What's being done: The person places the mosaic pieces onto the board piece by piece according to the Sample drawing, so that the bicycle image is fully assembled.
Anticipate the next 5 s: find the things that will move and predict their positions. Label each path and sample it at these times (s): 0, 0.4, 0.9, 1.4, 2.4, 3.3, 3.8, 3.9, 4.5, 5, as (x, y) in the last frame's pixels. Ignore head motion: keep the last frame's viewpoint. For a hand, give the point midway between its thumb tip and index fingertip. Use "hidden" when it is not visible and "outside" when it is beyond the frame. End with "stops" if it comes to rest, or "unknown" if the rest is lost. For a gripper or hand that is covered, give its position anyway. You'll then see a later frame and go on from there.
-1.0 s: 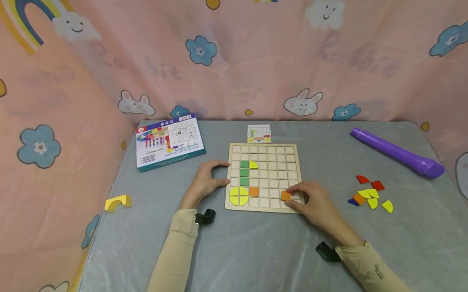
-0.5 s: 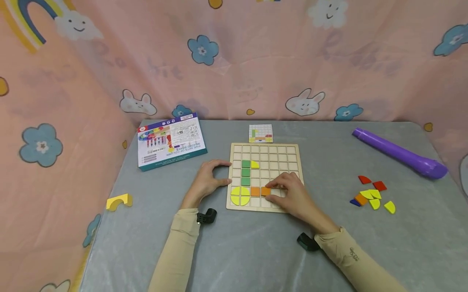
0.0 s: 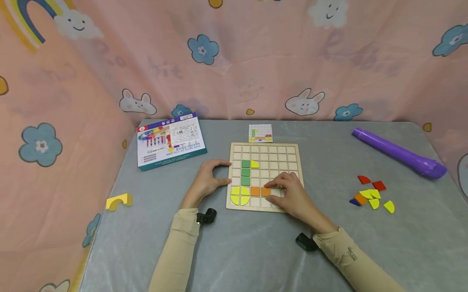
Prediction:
orange square tile: (361, 200) (361, 200) (361, 200) (361, 200) (327, 194) (275, 192) stops
right hand: (272, 192) (283, 193) (331, 195) (361, 200) (328, 195) (279, 192) (280, 193) (281, 193) (313, 190) (350, 200)

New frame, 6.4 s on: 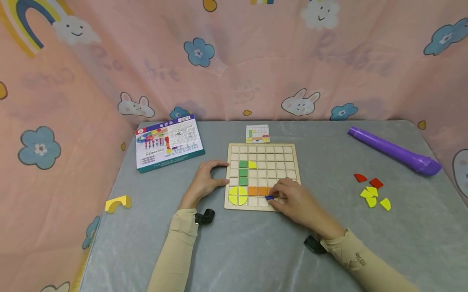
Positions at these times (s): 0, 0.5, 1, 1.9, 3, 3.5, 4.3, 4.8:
yellow quarter-circle tile: (366, 194) (366, 194) (366, 194) (366, 194) (371, 198) (322, 191) (284, 193) (284, 193)
right hand: (276, 199) (270, 201) (277, 200) (352, 197) (367, 196) (326, 188) (290, 190) (305, 188)

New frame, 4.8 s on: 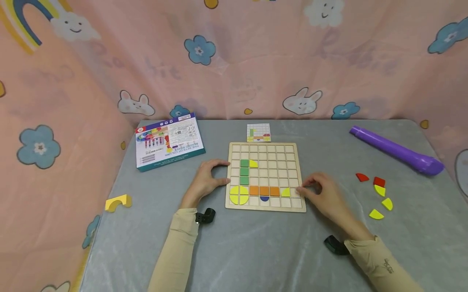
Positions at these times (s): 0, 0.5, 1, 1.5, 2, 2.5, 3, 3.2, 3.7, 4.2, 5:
yellow quarter-circle tile: (388, 204) (391, 206) (394, 208) (380, 200) (328, 191) (299, 191) (294, 192) stops
yellow quarter-circle tile: (376, 214) (376, 214) (376, 214) (376, 214) (376, 214) (376, 214) (376, 214) (376, 214) (378, 214) (380, 214) (343, 203)
right hand: (307, 187) (364, 193) (396, 202) (379, 197) (334, 187) (305, 188) (302, 192) (304, 191) (349, 199) (380, 211) (344, 203)

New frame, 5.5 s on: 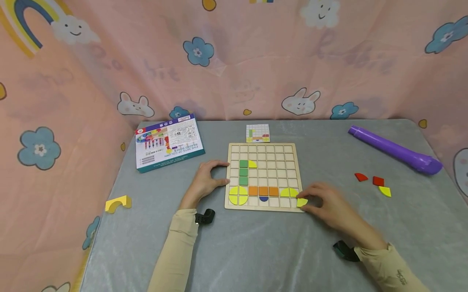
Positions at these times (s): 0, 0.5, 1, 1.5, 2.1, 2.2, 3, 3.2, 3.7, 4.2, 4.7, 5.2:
yellow quarter-circle tile: (385, 191) (385, 191) (385, 191) (385, 191) (385, 191) (386, 192) (362, 189) (337, 189) (287, 199) stops
right hand: (305, 203) (299, 201) (300, 201) (322, 195) (388, 190) (391, 191) (367, 191) (342, 191) (294, 200) (291, 202) (306, 193) (351, 178)

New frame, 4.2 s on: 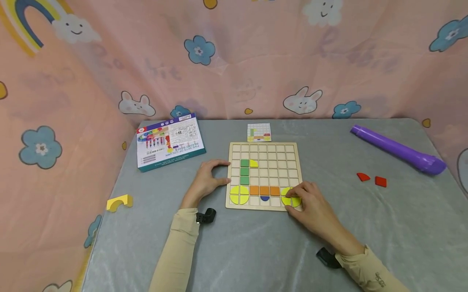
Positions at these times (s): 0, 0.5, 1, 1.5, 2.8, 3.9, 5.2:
red square tile: (381, 182) (381, 182) (381, 182) (380, 182) (295, 182) stops
red quarter-circle tile: (363, 177) (363, 177) (363, 177) (363, 177) (363, 177) (362, 176) (291, 173)
right hand: (293, 202) (308, 193) (353, 178) (384, 179) (300, 182) (364, 175) (296, 174)

